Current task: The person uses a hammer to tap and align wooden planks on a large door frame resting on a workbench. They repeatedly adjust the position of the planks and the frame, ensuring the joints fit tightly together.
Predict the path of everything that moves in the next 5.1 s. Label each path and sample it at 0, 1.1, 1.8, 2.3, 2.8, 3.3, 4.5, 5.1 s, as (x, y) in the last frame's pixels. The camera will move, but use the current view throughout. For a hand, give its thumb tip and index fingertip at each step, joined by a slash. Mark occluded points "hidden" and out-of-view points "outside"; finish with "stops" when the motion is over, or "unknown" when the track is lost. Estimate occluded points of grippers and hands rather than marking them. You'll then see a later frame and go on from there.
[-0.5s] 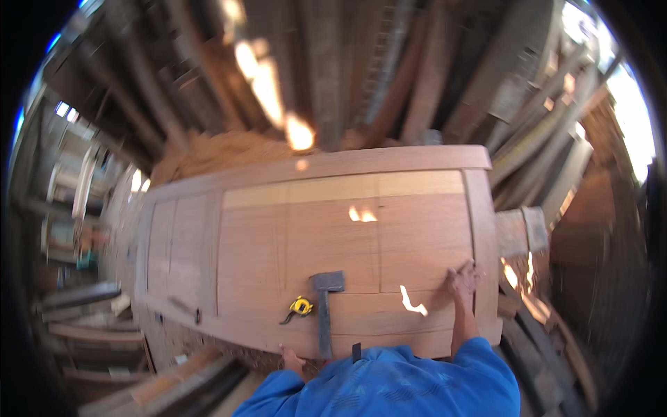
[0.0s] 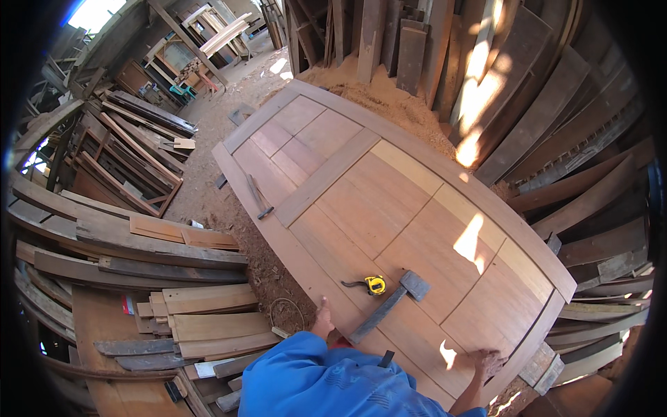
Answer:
gray square-headed mallet: (396, 297) (396, 297) (407, 303) (414, 301) (420, 301) (467, 334) (490, 336) (518, 315)
left hand: (323, 298)/(329, 302) (319, 296)/(322, 305) (322, 302)/(321, 311) (332, 307)/(328, 321) (420, 275)/(420, 264) unknown
right hand: (485, 350)/(500, 351) (387, 309)/(403, 315) (392, 323)/(408, 315) (408, 318)/(423, 311) (421, 321)/(427, 322) (473, 351)/(476, 353) (508, 332)/(507, 337) (531, 305)/(534, 309)

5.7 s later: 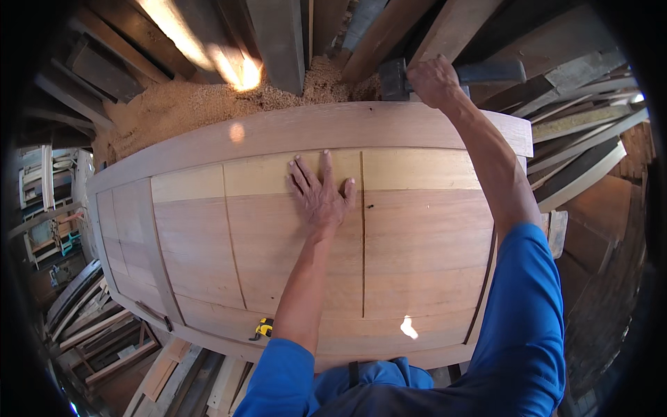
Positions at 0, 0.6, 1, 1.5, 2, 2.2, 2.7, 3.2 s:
gray square-headed mallet: (432, 77) (439, 120) (479, 224) (482, 226) (479, 234) (479, 243) (453, 276) (374, 348)
left hand: (349, 181)/(324, 153) (360, 183)/(336, 155) (370, 184)/(352, 156) (378, 184)/(362, 156) (378, 194)/(358, 166) (377, 255)/(360, 228) (355, 328)/(334, 312) (244, 378)/(219, 368)
right hand: (425, 76)/(423, 74) (432, 119)/(434, 115) (469, 229)/(478, 226) (475, 230)/(483, 228) (471, 239)/(481, 234) (468, 247)/(479, 240) (444, 280)/(452, 272) (364, 356)/(383, 347)

